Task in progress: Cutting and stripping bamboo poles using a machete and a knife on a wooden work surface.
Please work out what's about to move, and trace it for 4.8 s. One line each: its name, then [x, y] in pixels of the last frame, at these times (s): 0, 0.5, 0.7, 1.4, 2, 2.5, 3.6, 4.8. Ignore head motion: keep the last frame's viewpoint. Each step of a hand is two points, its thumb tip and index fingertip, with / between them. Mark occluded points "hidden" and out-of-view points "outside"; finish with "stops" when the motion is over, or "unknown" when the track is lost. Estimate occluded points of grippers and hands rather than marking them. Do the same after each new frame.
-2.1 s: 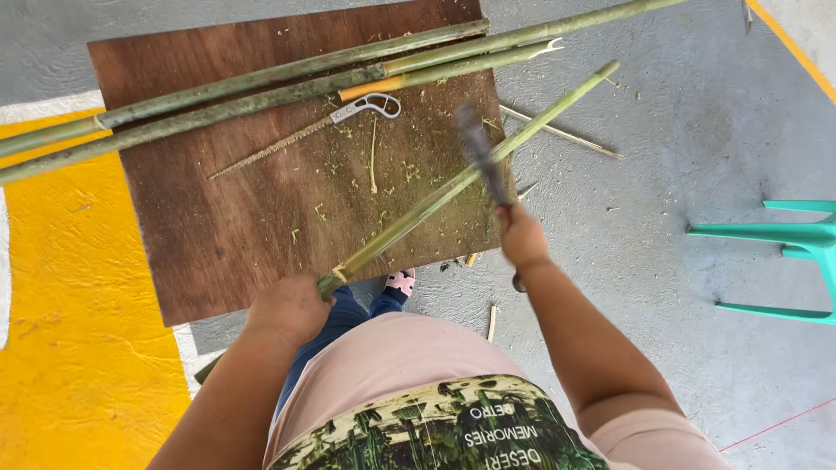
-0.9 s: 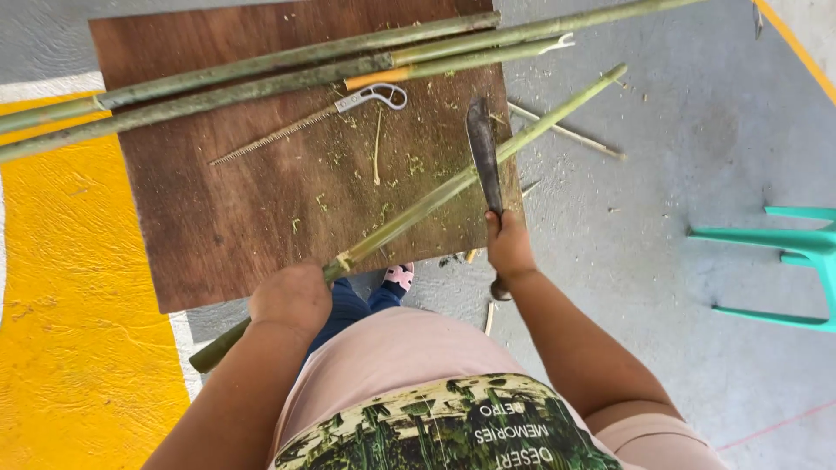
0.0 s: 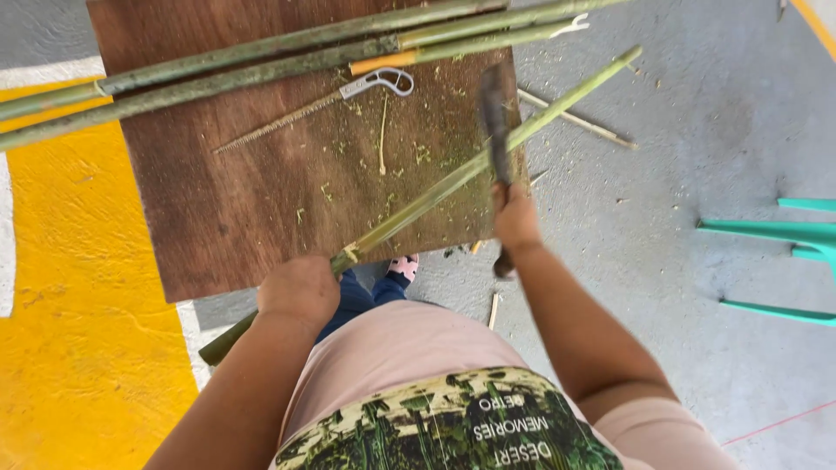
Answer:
machete with dark blade: [500, 162] [459, 168] [494, 175] [490, 192] [495, 183] [500, 178] [506, 174] [464, 196]
right hand: [502, 180]/[501, 197] [473, 200]/[481, 206] [498, 196]/[503, 210] [495, 210]/[502, 222] [491, 210]/[494, 225] [501, 199]/[506, 215] [495, 205]/[494, 220] [470, 226]/[480, 225]

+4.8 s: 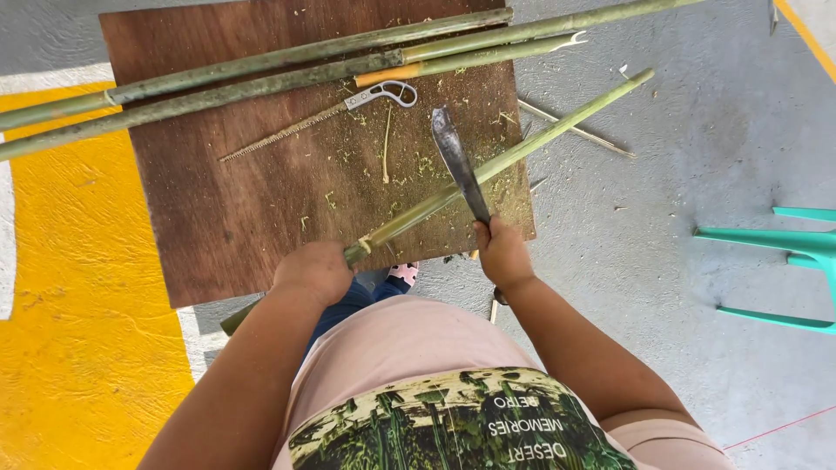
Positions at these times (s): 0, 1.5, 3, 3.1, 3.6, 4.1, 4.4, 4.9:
partly stripped green bamboo pole: [448, 195] [505, 173] [489, 169] [489, 173] [478, 164] [480, 161] [484, 159] [487, 162]
machete with dark blade: [472, 193] [519, 217] [478, 191] [502, 188] [458, 192] [480, 183] [448, 201] [502, 176]
left hand: [349, 267]/[340, 268] [358, 238]/[343, 217] [316, 255]/[307, 209] [315, 255]/[306, 211] [303, 257]/[289, 213] [312, 255]/[302, 257] [314, 248]/[310, 262] [308, 227]/[313, 263]
right hand: [477, 223]/[488, 222] [511, 230]/[508, 223] [476, 206]/[456, 225] [495, 199]/[473, 217] [467, 210]/[448, 215] [469, 200]/[457, 224] [449, 220]/[439, 240] [493, 191]/[470, 210]

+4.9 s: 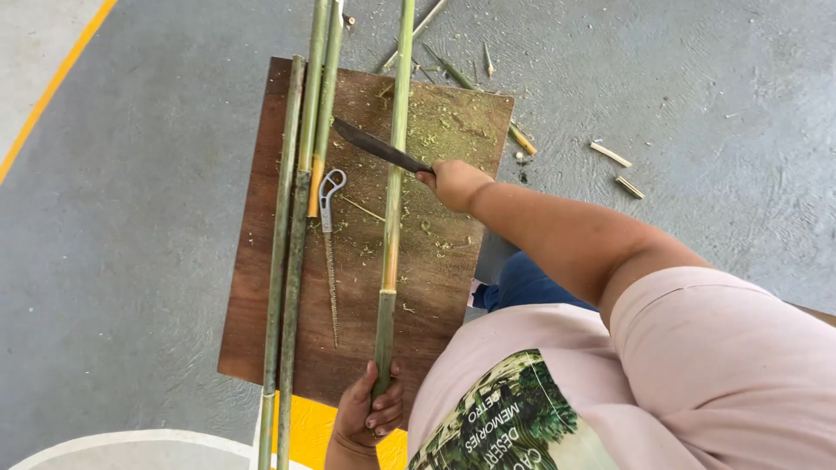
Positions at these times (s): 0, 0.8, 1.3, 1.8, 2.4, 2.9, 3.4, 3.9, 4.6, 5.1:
partly stripped green bamboo pole: [396, 167] [391, 159] [390, 157] [389, 150] [383, 145] [385, 153] [395, 153] [410, 180] [435, 232] [422, 233]
machete with dark blade: [409, 164] [401, 182] [405, 221] [405, 220] [394, 183] [394, 239] [446, 92] [445, 219] [427, 182] [416, 204]
left hand: [370, 361]/[395, 372] [368, 355]/[393, 367] [370, 352]/[396, 362] [371, 345]/[393, 357] [373, 338]/[395, 350] [367, 346]/[393, 355] [375, 356]/[374, 352] [402, 369]/[387, 383] [443, 461]/[438, 469] [438, 452]/[432, 463]
right hand: [415, 187]/[433, 203] [416, 193]/[426, 207] [423, 223]/[434, 229] [420, 229]/[435, 232] [404, 197]/[421, 209] [424, 232]/[430, 230] [444, 102]/[454, 108] [453, 230]/[451, 220] [439, 190]/[456, 184] [435, 219]/[457, 203]

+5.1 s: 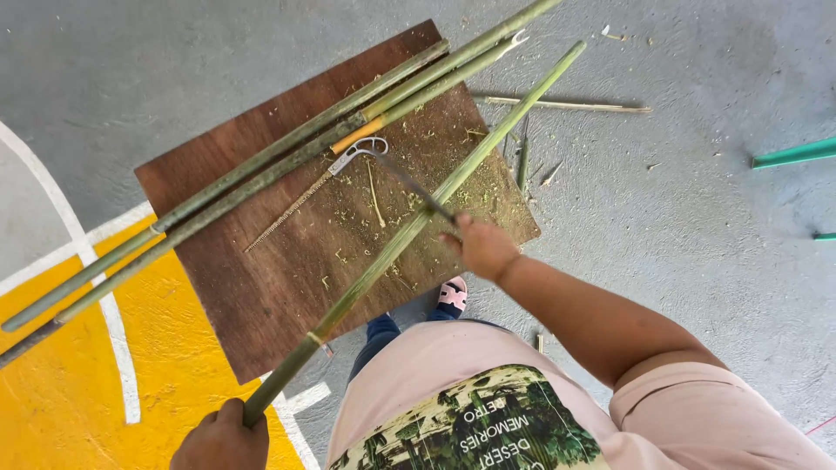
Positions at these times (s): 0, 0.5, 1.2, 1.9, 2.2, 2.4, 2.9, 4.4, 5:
partly stripped green bamboo pole: [409, 231] [406, 234] [406, 230] [412, 227] [410, 226] [411, 225] [423, 218] [424, 217] [433, 212]
machete with dark blade: [440, 210] [451, 215] [506, 143] [458, 180] [461, 174] [492, 150] [497, 151] [493, 145] [484, 150]
left hand: [252, 416]/[236, 423] [246, 423]/[230, 428] [243, 417]/[225, 427] [251, 417]/[231, 425] [248, 407]/[232, 425] [250, 411]/[234, 426] [257, 406]/[241, 424] [272, 392]/[259, 403] [287, 382]/[278, 387]
right hand: [446, 234]/[465, 239] [461, 222]/[480, 231] [509, 154]/[504, 172] [469, 198]/[475, 215] [467, 190]/[483, 205] [492, 162]/[492, 187] [500, 165]/[512, 180] [499, 160]/[503, 177] [485, 165]/[501, 178]

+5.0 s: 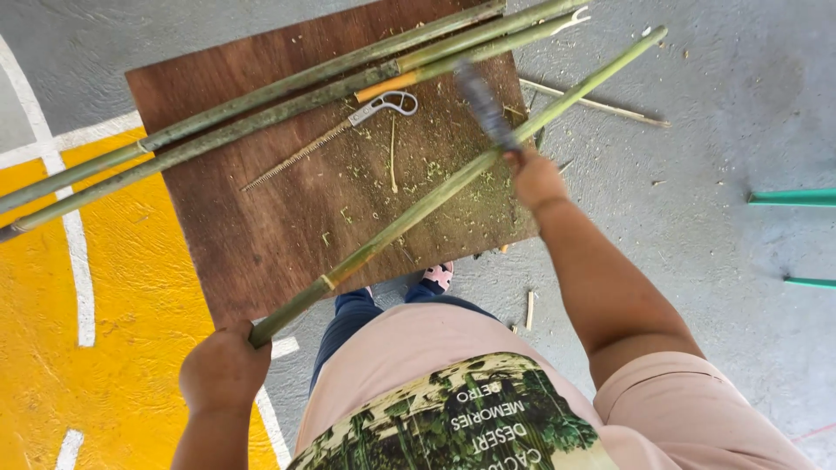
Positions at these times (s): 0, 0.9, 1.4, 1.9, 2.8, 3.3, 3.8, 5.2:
partly stripped green bamboo pole: [443, 192] hidden hidden [449, 122] [553, 184] [502, 195] [469, 185] [481, 234]
machete with dark blade: [506, 140] [564, 153] [653, 126] [577, 104] [637, 184] [583, 223] [593, 318] [583, 323]
right hand: [505, 154]/[515, 172] [548, 175]/[552, 180] [630, 125]/[627, 139] [575, 119]/[554, 93] [669, 168]/[635, 181] [617, 217]/[586, 225] [569, 352]/[571, 344] [564, 341]/[568, 340]

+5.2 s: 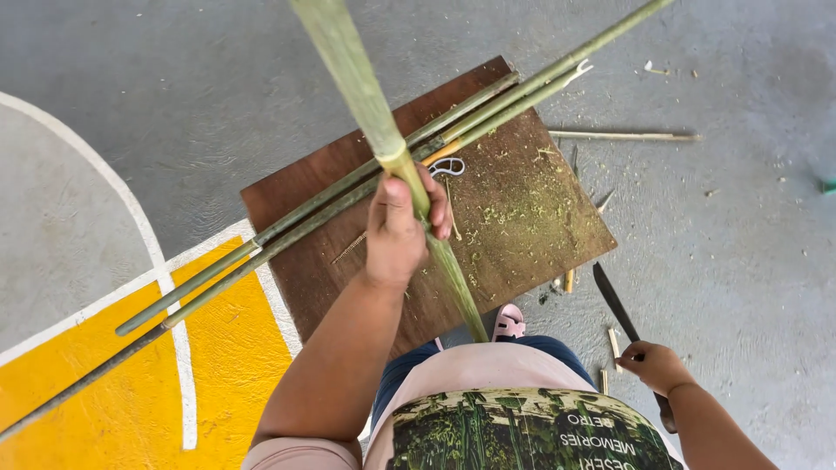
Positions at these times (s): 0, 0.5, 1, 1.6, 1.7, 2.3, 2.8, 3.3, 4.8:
partly stripped green bamboo pole: [444, 257] [428, 253] [430, 277] [449, 271] [443, 270] [444, 244] stops
machete with dark blade: [634, 338] [633, 305] [608, 284] [606, 269] [578, 268] [477, 253] [467, 262] [456, 197] [443, 136]
left hand: [388, 185]/[432, 189] [383, 167]/[414, 187] [405, 216]/[421, 231] [432, 222]/[452, 246] [416, 220]/[437, 237] [340, 249]/[336, 249] [450, 286]/[408, 269] [435, 215]/[391, 211] [418, 137]/[374, 144]
right hand: [618, 361]/[624, 359] [623, 337]/[628, 320] [598, 308]/[613, 264] [608, 298]/[617, 267] [586, 290]/[591, 266] [492, 256]/[505, 247] [479, 275]/[503, 250] [466, 213]/[496, 190] [457, 136]/[484, 130]

